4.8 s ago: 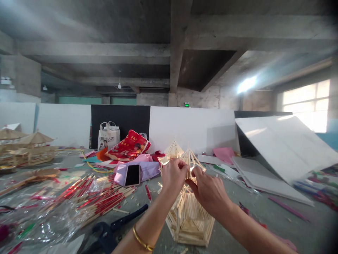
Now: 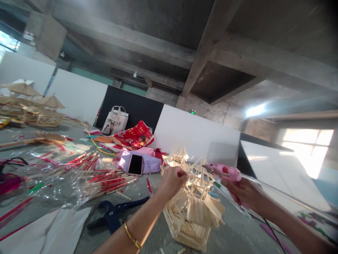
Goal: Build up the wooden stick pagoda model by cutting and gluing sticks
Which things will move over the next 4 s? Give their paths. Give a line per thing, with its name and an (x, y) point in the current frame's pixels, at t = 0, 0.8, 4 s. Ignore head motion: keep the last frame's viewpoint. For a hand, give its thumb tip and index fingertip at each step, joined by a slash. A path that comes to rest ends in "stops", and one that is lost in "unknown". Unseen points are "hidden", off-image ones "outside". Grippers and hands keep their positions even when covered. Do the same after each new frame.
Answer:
pink hot glue gun: (227, 172) (226, 170) (256, 251)
left hand: (186, 177)/(187, 179) (183, 178)/(184, 181) (200, 171)/(198, 173)
right hand: (221, 179)/(234, 198) (218, 177)/(229, 195) (247, 236)/(246, 231)

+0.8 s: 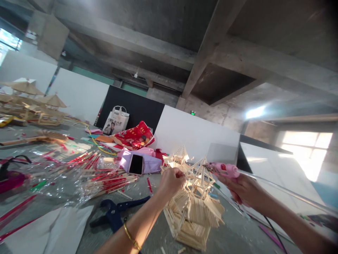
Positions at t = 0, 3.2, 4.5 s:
pink hot glue gun: (226, 171) (255, 251) (265, 250)
left hand: (184, 178)/(185, 181) (201, 171)/(199, 173) (201, 173)/(200, 171)
right hand: (219, 177)/(229, 195) (246, 236)/(245, 232) (214, 185)/(209, 170)

